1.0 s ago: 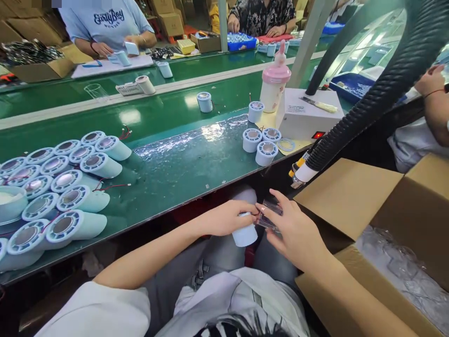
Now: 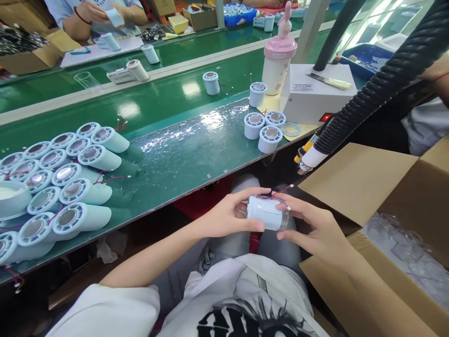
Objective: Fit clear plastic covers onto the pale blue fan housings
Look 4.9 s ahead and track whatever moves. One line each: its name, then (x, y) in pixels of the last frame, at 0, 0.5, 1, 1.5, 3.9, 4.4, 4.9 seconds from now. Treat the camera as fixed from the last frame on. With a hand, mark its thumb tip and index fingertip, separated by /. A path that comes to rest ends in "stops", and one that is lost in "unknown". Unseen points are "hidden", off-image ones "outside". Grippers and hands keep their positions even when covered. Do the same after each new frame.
pale blue fan housing: (265, 213) (269, 219) (270, 220) (273, 222) (211, 67) stops
pale blue fan housing: (254, 125) (254, 125) (254, 125) (254, 125) (227, 126) (251, 215) (264, 214)
clear plastic cover: (278, 216) (283, 221) (283, 222) (287, 224) (212, 71) stops
clear plastic cover: hidden hidden hidden hidden hidden (277, 207) (279, 218)
left hand: (266, 233)/(272, 192) (266, 247)/(279, 197) (264, 247)/(279, 198) (265, 248)/(281, 204) (234, 129)/(233, 128) (264, 210)/(265, 210) (269, 240)/(277, 199)
right hand: (278, 234)/(274, 206) (284, 235)/(282, 207) (288, 213)/(280, 209) (284, 201)/(270, 232) unknown

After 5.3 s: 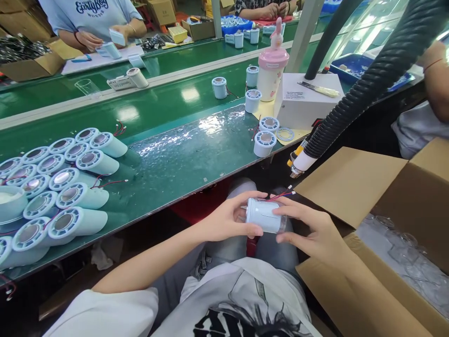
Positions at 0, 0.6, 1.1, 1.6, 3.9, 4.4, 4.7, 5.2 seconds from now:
pale blue fan housing: (264, 215) (265, 223) (267, 224) (269, 225) (207, 76) stops
pale blue fan housing: (265, 143) (265, 143) (265, 143) (265, 143) (260, 130) (236, 164) (248, 220) (255, 211)
clear plastic cover: (276, 218) (277, 224) (280, 226) (281, 227) (208, 80) stops
clear plastic cover: hidden hidden hidden hidden hidden hidden (276, 200) (269, 214)
left hand: (265, 237)/(268, 197) (263, 251)/(275, 200) (261, 252)/(277, 203) (263, 250)/(275, 206) (272, 127)/(254, 125) (235, 152)/(245, 166) (263, 206)/(263, 213) (262, 237)/(267, 199)
right hand: (276, 236)/(272, 214) (284, 229)/(277, 210) (284, 205)/(276, 218) (289, 203)/(269, 230) unknown

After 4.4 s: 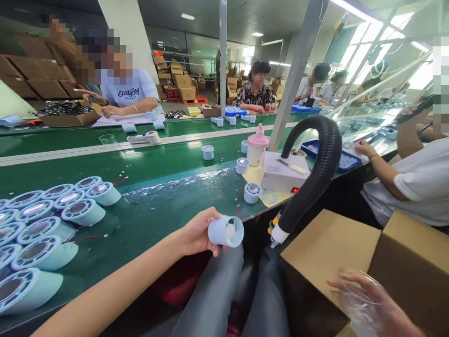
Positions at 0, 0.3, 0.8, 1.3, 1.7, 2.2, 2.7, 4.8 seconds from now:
pale blue fan housing: (226, 231) (232, 304) (240, 292) (243, 295) (244, 302) (244, 308) (245, 314) (203, 149)
clear plastic cover: hidden (263, 277) (254, 298) (255, 302) (256, 306) (257, 311) (258, 318) (203, 151)
left hand: (228, 216)/(236, 230) (250, 283)/(251, 292) (247, 332)/(255, 273) (246, 328)/(256, 270) outside/(258, 272) outside/(259, 280) outside/(261, 288) (230, 157)/(222, 159)

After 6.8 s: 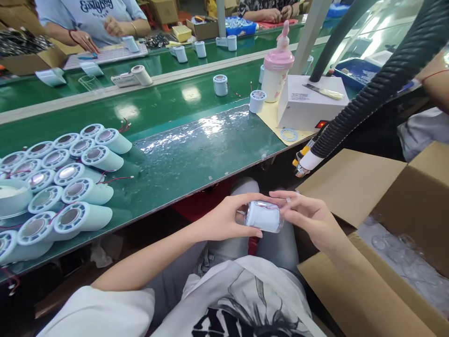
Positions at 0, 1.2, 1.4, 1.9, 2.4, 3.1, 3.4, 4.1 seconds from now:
pale blue fan housing: (264, 216) (279, 197) (291, 183) (288, 177) (279, 220) (278, 228) (277, 229) (277, 223)
clear plastic cover: (274, 218) (291, 203) (307, 188) (304, 183) (295, 224) (292, 231) (292, 232) (289, 226)
left hand: (267, 239)/(271, 201) (278, 207)/(278, 178) (297, 181)/(296, 171) (294, 173)/(290, 169) (268, 245)/(285, 201) (265, 258)/(288, 210) (263, 259)/(287, 213) (274, 246)/(278, 205)
right hand: (279, 216)/(278, 217) (294, 207)/(290, 195) (302, 190)/(296, 186) (300, 182)/(288, 180) (287, 243)/(291, 217) (300, 227)/(287, 217) (298, 214)/(282, 227) (296, 243)/(280, 212)

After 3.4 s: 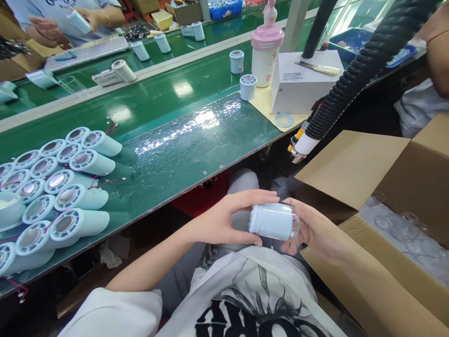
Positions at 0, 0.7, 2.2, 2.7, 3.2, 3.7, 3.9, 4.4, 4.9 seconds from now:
pale blue fan housing: (272, 221) (271, 215) (201, 69) (237, 65) stops
pale blue fan housing: (248, 87) (248, 87) (248, 87) (237, 80) (238, 212) (249, 206) (254, 213) (257, 217) (263, 221)
clear plastic cover: (286, 223) (283, 217) (203, 73) (237, 69) stops
clear plastic cover: hidden hidden hidden hidden (269, 192) (266, 214) (265, 216) (267, 222) (277, 224)
left hand: (260, 251)/(282, 203) (270, 237)/(274, 195) (213, 58)/(207, 52) (244, 71)/(239, 74) (249, 194)/(252, 199) (258, 225)/(257, 195) (258, 238)/(263, 198) (252, 248)/(259, 197) (256, 253)/(268, 197)
right hand: (293, 203)/(279, 217) (292, 232)/(276, 202) unknown

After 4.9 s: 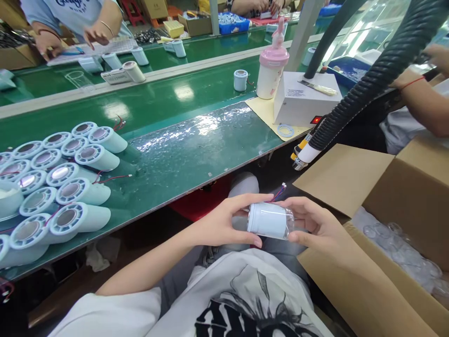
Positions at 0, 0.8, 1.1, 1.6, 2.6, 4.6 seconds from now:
pale blue fan housing: (267, 221) (275, 183) (276, 205) (286, 219) (284, 219) (201, 90)
pale blue fan housing: (79, 219) (79, 219) (79, 219) (79, 219) (79, 219) (75, 233)
clear plastic cover: (283, 223) (289, 188) (291, 208) (301, 221) (300, 221) (202, 94)
left hand: (264, 249)/(275, 197) (275, 193)/(273, 171) (272, 230)/(283, 186) (275, 246)/(298, 200) (283, 244)/(293, 203) (82, 216)/(45, 241)
right hand: (285, 233)/(279, 207) (286, 198)/(287, 183) (289, 225)/(291, 201) (309, 224)/(295, 206) (307, 201)/(285, 229) unknown

